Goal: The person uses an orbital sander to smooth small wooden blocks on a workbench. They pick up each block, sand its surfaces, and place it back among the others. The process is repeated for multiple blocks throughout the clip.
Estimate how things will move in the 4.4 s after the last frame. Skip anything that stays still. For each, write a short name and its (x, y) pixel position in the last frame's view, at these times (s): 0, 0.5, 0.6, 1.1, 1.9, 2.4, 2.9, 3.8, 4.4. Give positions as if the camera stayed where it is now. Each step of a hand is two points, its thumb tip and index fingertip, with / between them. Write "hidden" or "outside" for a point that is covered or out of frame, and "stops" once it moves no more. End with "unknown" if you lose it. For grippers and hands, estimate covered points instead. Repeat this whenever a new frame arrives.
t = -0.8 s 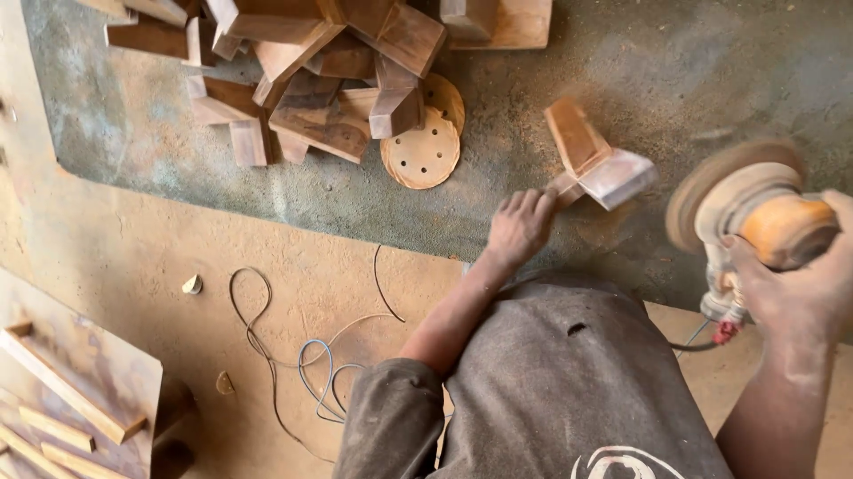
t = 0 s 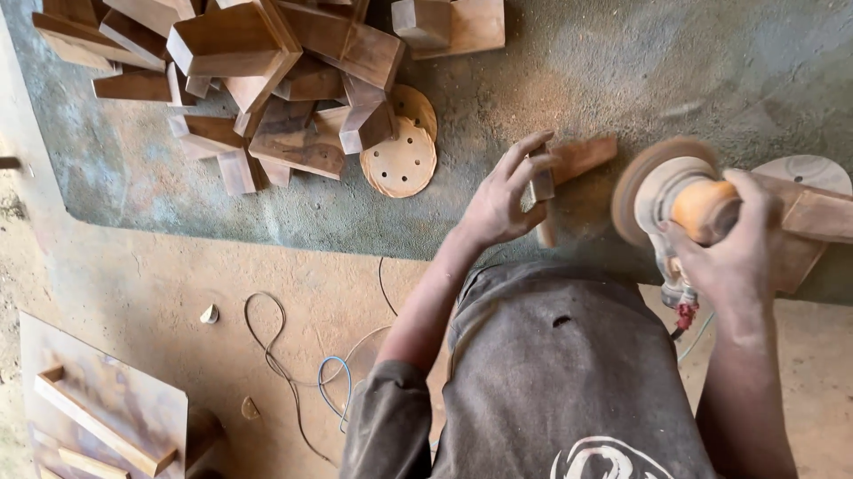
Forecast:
orange orbital sander: (682, 204) (600, 187) (592, 192) (590, 157) (621, 168) (628, 159) (628, 185) (607, 194) (697, 224)
angled wooden block with tapered leg: (557, 170) (543, 180) (539, 182) (536, 196) (542, 184) (548, 181) (554, 182) (546, 185) (567, 147)
left hand: (541, 203)/(552, 156) (556, 174)/(539, 144) (550, 170)/(538, 142) (534, 153)/(524, 136) (563, 163)/(525, 133) (559, 157)/(525, 129) (565, 161)/(531, 130) (569, 165)/(537, 132) (523, 214)/(532, 157)
right hand: (661, 227)/(731, 181) (587, 221)/(613, 160) (587, 231)/(600, 170) (575, 180)/(589, 136) (610, 197)/(634, 140) (620, 183)/(643, 134) (614, 209)/(644, 160) (580, 220)/(615, 164) (672, 246)/(748, 213)

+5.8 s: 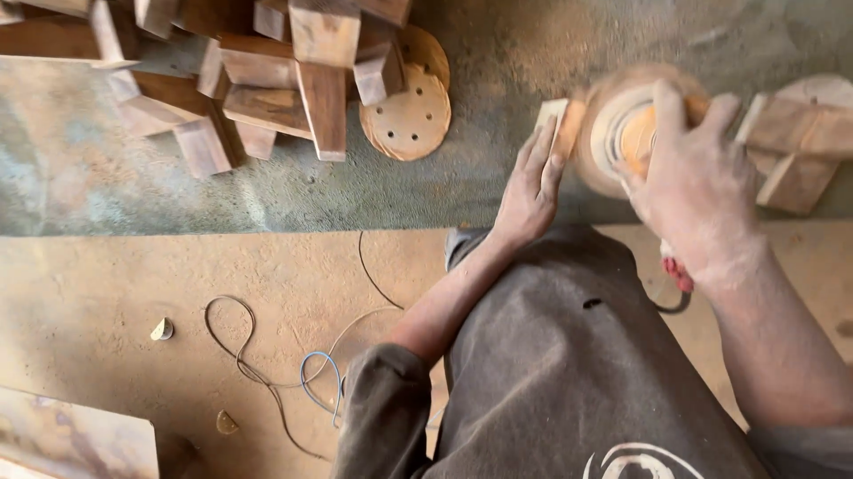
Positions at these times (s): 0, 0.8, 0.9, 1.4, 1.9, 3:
orange orbital sander: (640, 136) (637, 183) (638, 197) (674, 139) (693, 200) (729, 216)
angled wooden block with tapered leg: (566, 130) (581, 137) (586, 139) (586, 133) (589, 145) (590, 154)
left hand: (557, 157)/(548, 118) (574, 165)/(569, 123) (576, 167)/(572, 124) (586, 164)/(581, 120) (570, 173)/(568, 131) (565, 182)/(568, 142)
right hand: (618, 175)/(661, 91) (620, 222)/(658, 147) (620, 228)/(652, 155) (649, 180)/(706, 100) (677, 241)/(727, 168) (707, 265)/(759, 192)

